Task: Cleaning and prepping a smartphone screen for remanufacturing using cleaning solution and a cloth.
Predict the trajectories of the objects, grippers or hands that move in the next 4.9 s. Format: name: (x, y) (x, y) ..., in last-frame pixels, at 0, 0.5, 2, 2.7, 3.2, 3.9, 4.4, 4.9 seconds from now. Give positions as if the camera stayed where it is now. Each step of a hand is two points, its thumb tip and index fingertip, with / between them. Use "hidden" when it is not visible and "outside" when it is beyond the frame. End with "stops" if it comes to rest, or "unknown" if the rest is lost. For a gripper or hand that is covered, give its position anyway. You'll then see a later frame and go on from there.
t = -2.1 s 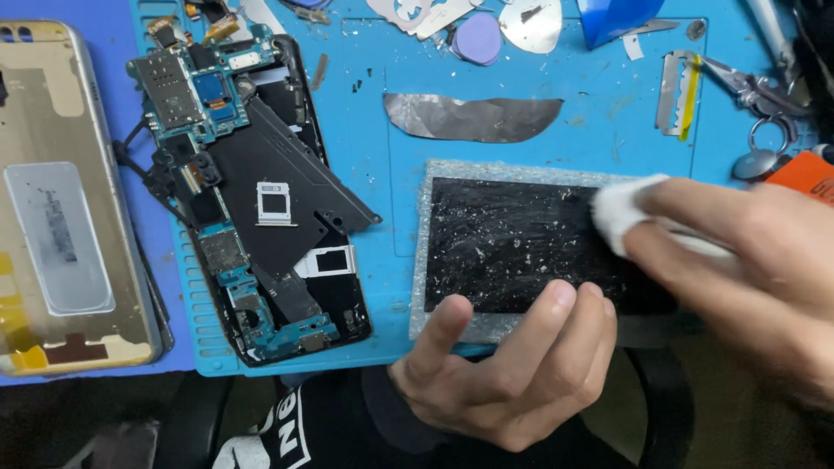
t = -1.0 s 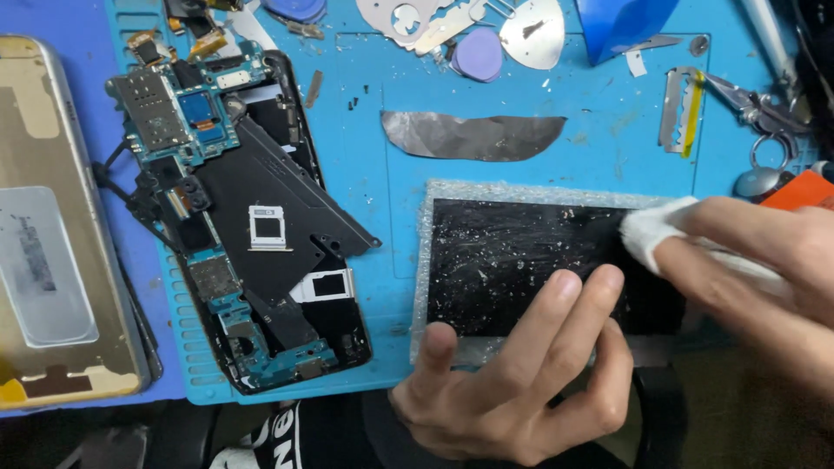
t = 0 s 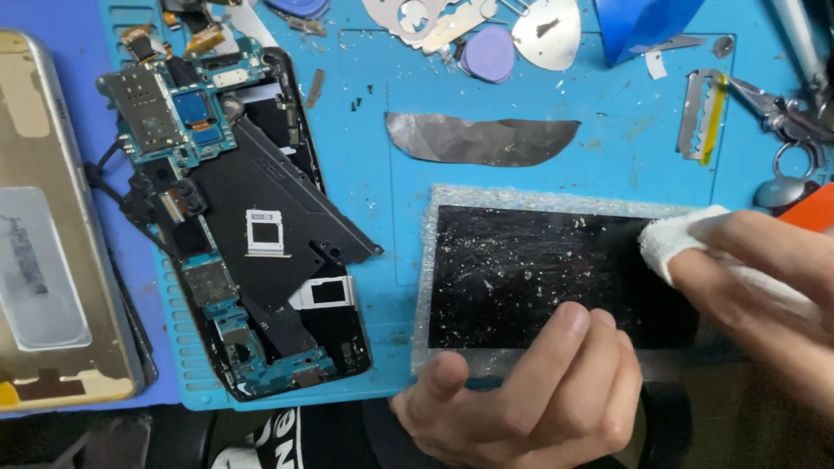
white cleaning cloth: (678, 241) (667, 238) (689, 245) (686, 252) (688, 250) (676, 254) (659, 244) (650, 241)
left hand: (614, 332)/(637, 343) (629, 325)/(640, 346) (632, 320)/(645, 347) (634, 317)/(651, 344) (633, 326)/(642, 338) (642, 345)/(638, 340) (635, 316)/(636, 331) (633, 322)/(636, 332)
right hand: (687, 325)/(664, 271) (683, 315)/(666, 273) (709, 340)/(672, 267) (717, 339)/(680, 276) (712, 325)/(676, 276) (713, 320)/(664, 271) (701, 330)/(671, 274) (709, 298)/(644, 260)

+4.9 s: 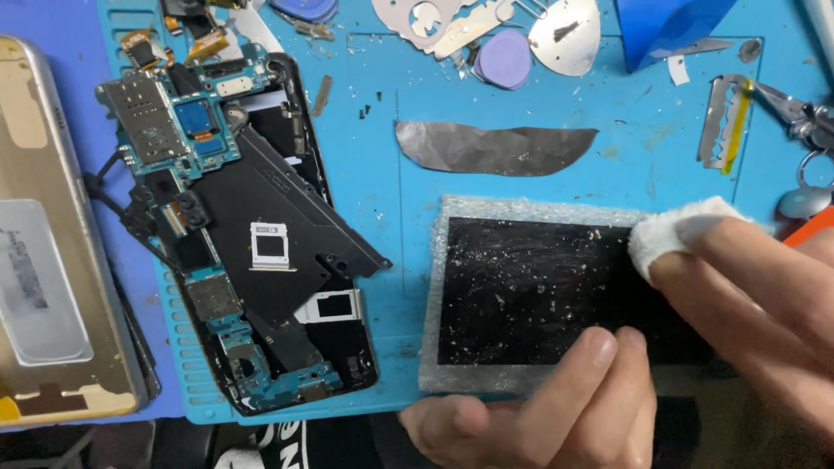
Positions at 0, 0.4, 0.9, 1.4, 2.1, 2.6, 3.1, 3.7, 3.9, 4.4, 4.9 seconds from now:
white cleaning cloth: (669, 236) (687, 244) (679, 238) (666, 247) (699, 248) (709, 219) (682, 222) (793, 241) (758, 249) (736, 278) (737, 281)
black smartphone screen: (575, 293) (580, 295) (578, 293) (577, 301) (581, 302) (598, 280) (590, 281) (597, 279) (594, 273) (601, 277) (602, 279)
translucent foam pad: (569, 297) (569, 297) (569, 297) (569, 297) (569, 297) (569, 297) (569, 297) (569, 297) (600, 290) (607, 296) (611, 300)
left hand: (654, 327)/(656, 337) (683, 365)/(671, 360) (655, 343)/(664, 343) (669, 376)/(664, 363) (642, 363)/(661, 358) (631, 326)/(652, 358) (630, 346)/(653, 357) (627, 366)/(656, 376) (633, 363)/(672, 387) (638, 357)/(669, 368) (638, 343)/(664, 357)
right hand: (730, 296)/(662, 255) (712, 311)/(676, 271) (733, 307)/(683, 270) (738, 281)/(655, 255) (716, 347)/(695, 279) (711, 280)/(696, 237) (724, 297)/(701, 242) (712, 339)/(782, 226) (681, 371)/(750, 242) (712, 361)/(734, 273) (712, 366)/(738, 279)

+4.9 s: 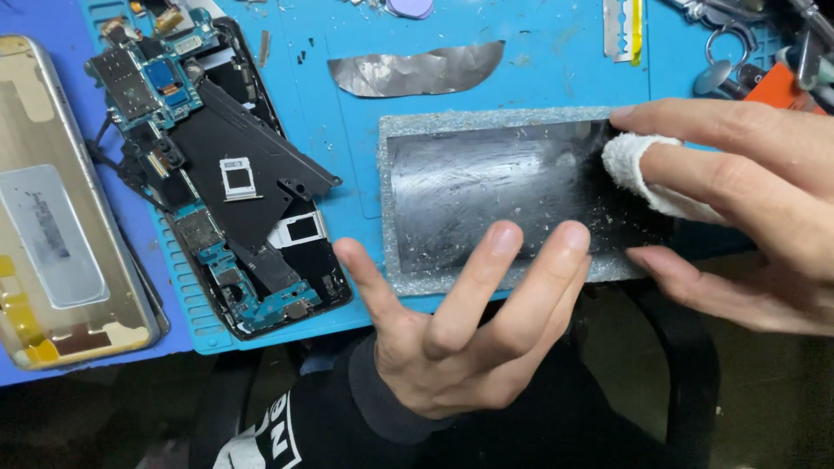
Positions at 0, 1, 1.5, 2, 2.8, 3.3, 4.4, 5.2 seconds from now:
white cleaning cloth: (641, 169) (647, 185) (649, 179) (654, 183) (665, 183) (691, 180) (645, 167) (626, 168)
left hand: (573, 245)/(588, 245) (575, 254)/(587, 254) (588, 248)/(605, 244) (585, 218)/(589, 194) (574, 203)/(587, 183) (619, 244)/(600, 222) (578, 260)/(591, 231) (539, 227)/(573, 235)
right hand: (647, 258)/(634, 162) (639, 248)/(638, 185) (634, 253)/(640, 170) (636, 266)/(637, 174) (654, 335)/(642, 167) (705, 229)/(669, 165) (661, 219)/(616, 167) (616, 193)/(651, 256)

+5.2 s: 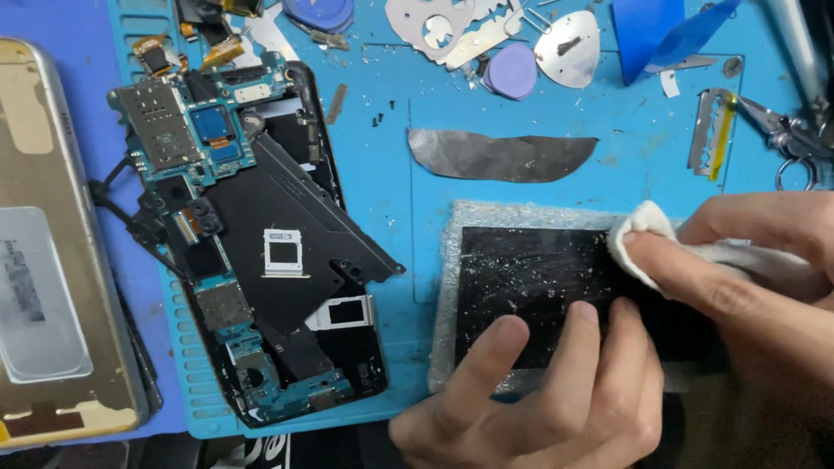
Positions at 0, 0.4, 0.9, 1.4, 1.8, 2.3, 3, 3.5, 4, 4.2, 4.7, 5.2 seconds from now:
white cleaning cloth: (652, 238) (684, 248) (675, 244) (664, 249) (650, 243) (674, 246) (670, 245) (616, 248) (671, 409) outside outside outside
black smartphone screen: (586, 297) (590, 296) (590, 297) (591, 301) (585, 302) (589, 303) (596, 302) (580, 307) (604, 321) stops
left hand: (600, 318)/(643, 339) (641, 355)/(642, 341) (647, 349)/(643, 339) (651, 349)/(649, 336) (652, 352)/(647, 337) (649, 347)/(651, 338) (636, 334)/(659, 342) (629, 340)/(648, 346) outside outside outside outside
right hand: (640, 262)/(663, 328) (709, 338)/(656, 277) (708, 353)/(654, 266) (692, 336)/(655, 286) (664, 297)/(665, 275) (702, 313)/(679, 276) (662, 306)/(644, 258) (683, 321)/(661, 265) unknown

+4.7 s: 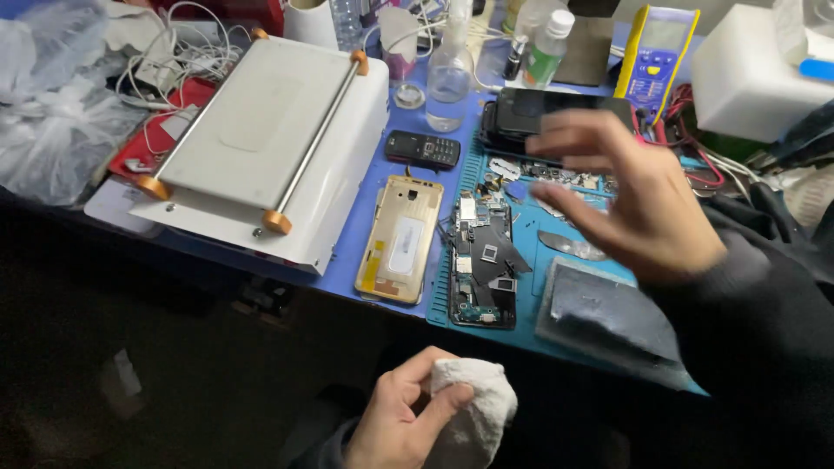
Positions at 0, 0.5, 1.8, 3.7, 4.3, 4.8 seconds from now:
white cleaning cloth: (472, 410) (404, 421) (305, 435) hidden hidden (530, 337)
clear spray bottle: (447, 81) (415, 85) (436, 434) (450, 76) stops
left hand: (471, 400)/(473, 387) (371, 405)/(390, 392) (264, 430)/(314, 431) unknown
right hand: (536, 208)/(548, 145) (408, 47)/(423, 6) outside/(375, 464) unknown

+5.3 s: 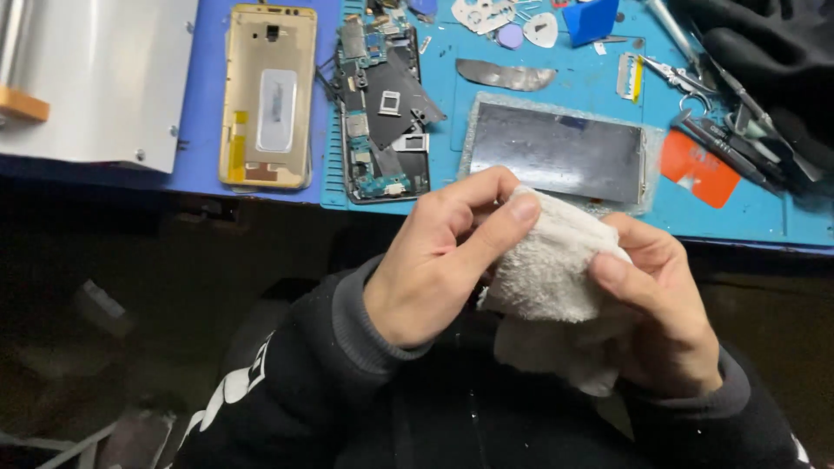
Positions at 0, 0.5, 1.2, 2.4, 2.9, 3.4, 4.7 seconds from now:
white cleaning cloth: (554, 280) (667, 292) (742, 261) (633, 190) (636, 189) (625, 197) (596, 184)
black smartphone screen: (556, 154) (556, 154) (566, 194) (582, 209) (581, 210) (575, 206) (569, 209)
left hand: (528, 213)/(539, 231) (613, 279)/(626, 277) (583, 188)/(592, 171) (587, 194)/(590, 181) (593, 199)/(594, 184) (580, 186)/(592, 178) (584, 187)/(593, 178)
right hand: (599, 268)/(586, 249) (695, 297)/(701, 281) (743, 291)/(725, 278) (642, 219)/(624, 191) (650, 212)/(623, 186) (625, 196)/(630, 219) (610, 216)/(594, 182)

